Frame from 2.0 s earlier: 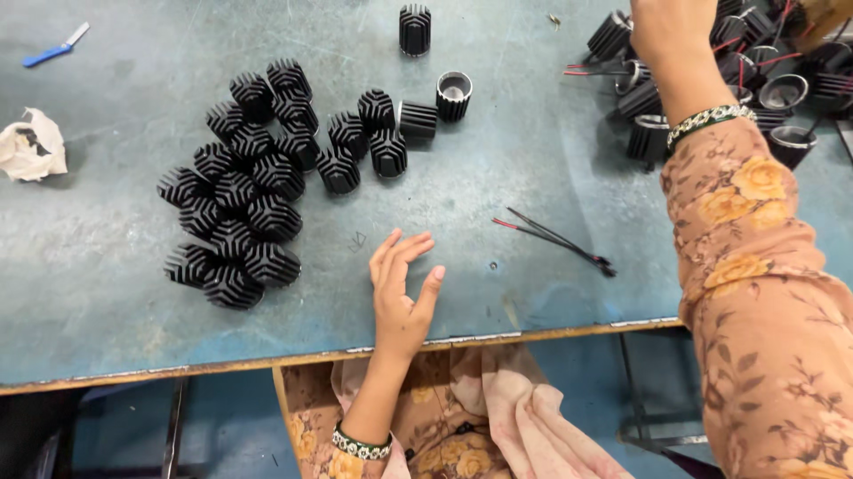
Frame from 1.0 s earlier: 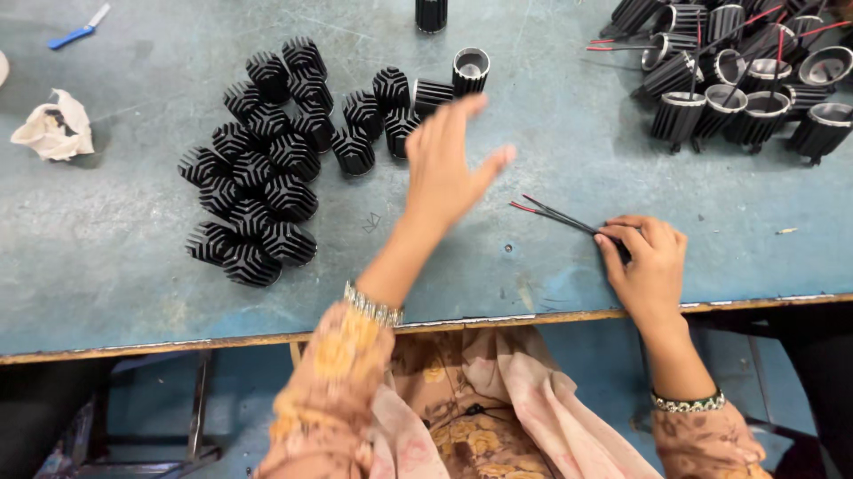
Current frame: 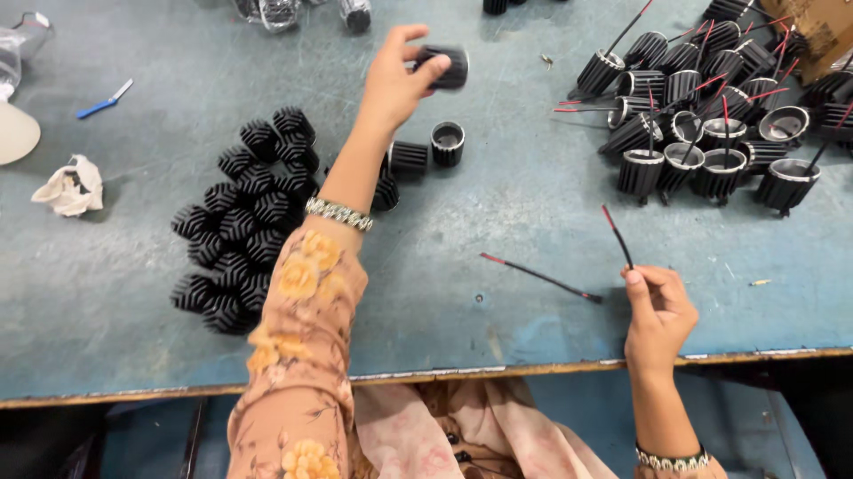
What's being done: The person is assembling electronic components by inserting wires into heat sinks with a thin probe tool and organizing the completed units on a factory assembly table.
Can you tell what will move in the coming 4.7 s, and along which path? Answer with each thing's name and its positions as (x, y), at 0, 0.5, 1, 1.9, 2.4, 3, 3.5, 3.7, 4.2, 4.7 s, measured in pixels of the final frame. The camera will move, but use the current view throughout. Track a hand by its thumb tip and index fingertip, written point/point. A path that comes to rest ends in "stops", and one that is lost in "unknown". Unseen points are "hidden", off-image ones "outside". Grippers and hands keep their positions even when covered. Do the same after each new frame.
black finned heat sink: (443, 67) (388, 270) (349, 313) (348, 341) (345, 345) (345, 351) (360, 352) (370, 345) (394, 350) (406, 358)
black wire with red tip: (622, 246) (497, 313) (439, 372) (430, 372) (434, 372) (437, 371) (433, 367) (431, 369) (447, 363) (432, 390)
left hand: (446, 65)/(429, 37) (372, 269)/(407, 250) (338, 311)/(377, 291) (339, 328)/(375, 298) (345, 339)/(376, 302) (351, 352)/(378, 309) (388, 356)/(392, 310) (397, 355)/(397, 309) (426, 364)/(414, 315) (445, 373)/(428, 322)
right hand: (631, 275)/(632, 272) (528, 326)/(533, 320) (489, 374)/(499, 374) (491, 370)/(499, 370) (492, 368)/(501, 370) (489, 366)/(495, 368) (474, 365)/(479, 369) (464, 369)/(476, 366) (464, 369)/(469, 361) (493, 349)/(492, 339)

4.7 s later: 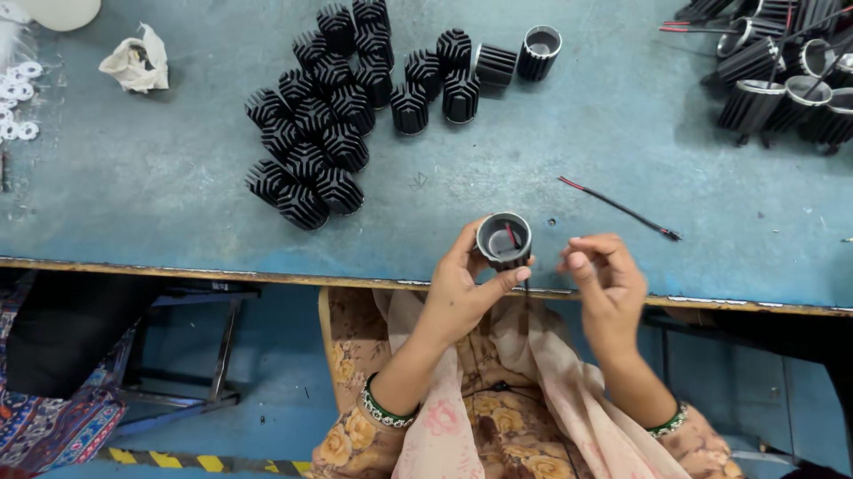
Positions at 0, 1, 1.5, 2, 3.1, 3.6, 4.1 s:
black finned heat sink: (504, 241) (514, 252) (629, 122) hidden hidden hidden hidden
black finned heat sink: (538, 53) (538, 53) (538, 53) (538, 53) (539, 102) (454, 170) (452, 172)
black wire with red tip: (525, 277) (553, 249) (674, 79) hidden hidden hidden hidden
black wire with red tip: (620, 208) (620, 208) (620, 208) (620, 208) (661, 197) (567, 230) (532, 235)
left hand: (526, 271)/(510, 222) (520, 281)/(508, 217) (493, 228)/(455, 178) (486, 224)/(456, 181) (558, 132)/(511, 52) (425, 172)/(463, 158) (420, 173)/(456, 154)
right hand: (574, 256)/(572, 247) (573, 239)/(579, 232) (715, 50)/(724, 55) outside (699, 216)/(702, 216) (608, 260)/(625, 267) (570, 269)/(583, 277)

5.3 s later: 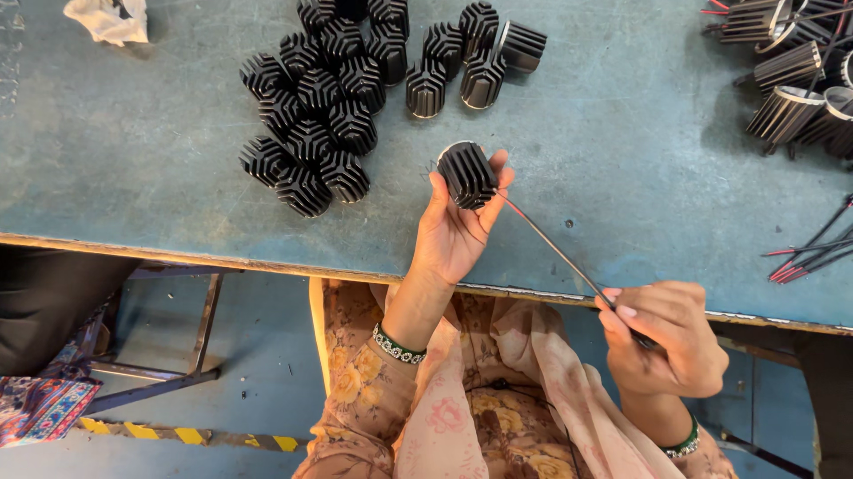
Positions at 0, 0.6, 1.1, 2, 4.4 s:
black finned heat sink: (468, 174) (468, 188) (475, 204) (498, 220) hidden
black wire with red tip: (565, 258) (545, 264) (538, 271) (553, 249) hidden
left hand: (430, 174)/(477, 154) (435, 192)/(479, 149) (448, 215)/(491, 152) (486, 244)/(507, 161) (544, 223)/(519, 174)
right hand: (602, 297)/(629, 307) (569, 300)/(596, 313) (557, 307)/(583, 316) (580, 275)/(594, 275) (820, 40)/outside

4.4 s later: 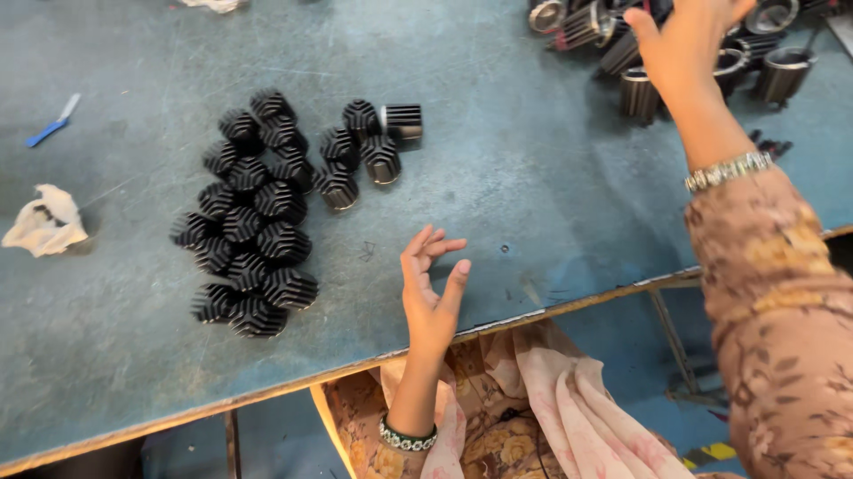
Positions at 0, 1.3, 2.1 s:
small bunch of red-tipped wires: hidden (659, 157) (547, 182)
left hand: (467, 262)/(430, 226) (471, 268)/(462, 246) (478, 266)/(473, 247)
right hand: (637, 26)/(658, 1) (668, 180)/(676, 172) (564, 196)/(566, 181)

